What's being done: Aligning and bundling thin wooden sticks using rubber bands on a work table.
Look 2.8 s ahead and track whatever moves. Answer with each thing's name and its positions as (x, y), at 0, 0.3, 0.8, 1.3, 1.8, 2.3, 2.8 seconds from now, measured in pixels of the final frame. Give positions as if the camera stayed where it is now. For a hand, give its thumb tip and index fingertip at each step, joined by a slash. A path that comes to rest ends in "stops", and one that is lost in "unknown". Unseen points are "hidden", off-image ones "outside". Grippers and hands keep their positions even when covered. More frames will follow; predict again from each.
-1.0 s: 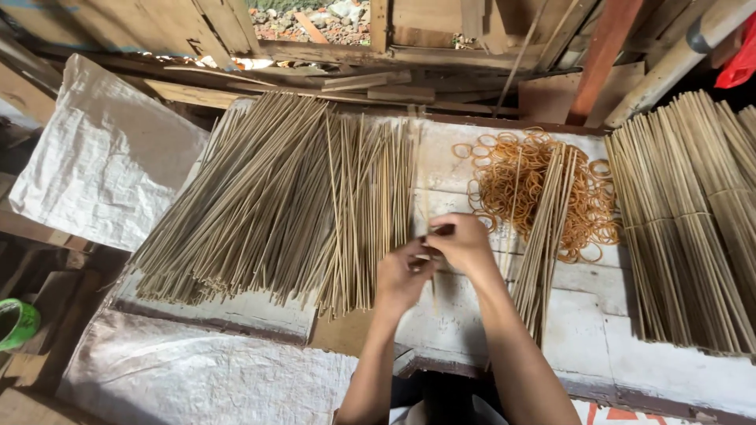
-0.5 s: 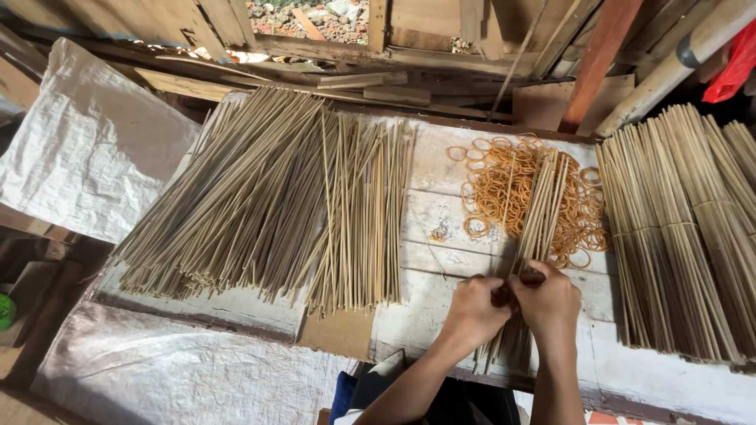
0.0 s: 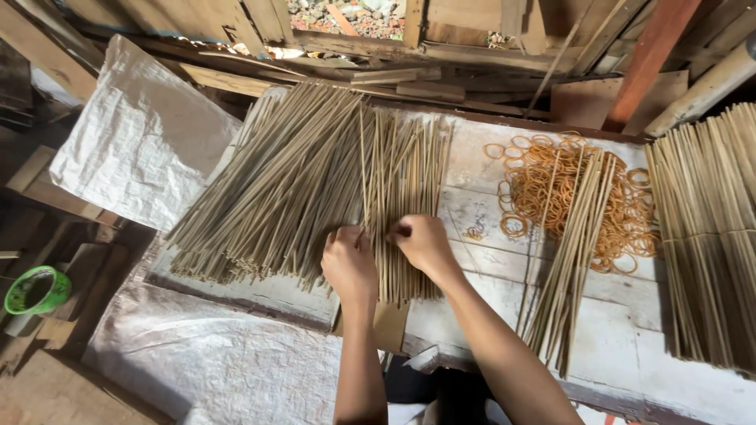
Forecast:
thin wooden sticks: (366, 207) (367, 210) (494, 210) (538, 268) (539, 244) stops
thin wooden sticks: hidden hidden hidden hidden (377, 211) (376, 211) (408, 216)
left hand: (363, 235)/(360, 233) (366, 242)/(366, 238) (484, 269)/(488, 260) (501, 276)/(499, 265) (379, 247)/(377, 248) (372, 247)/(374, 249) (404, 248)/(403, 243)
right hand: (390, 236)/(389, 232) (389, 233)/(389, 223) (485, 254)/(493, 238) (537, 281)/(546, 276) (387, 227)/(387, 224) (388, 226)/(388, 224) (409, 225)/(409, 220)

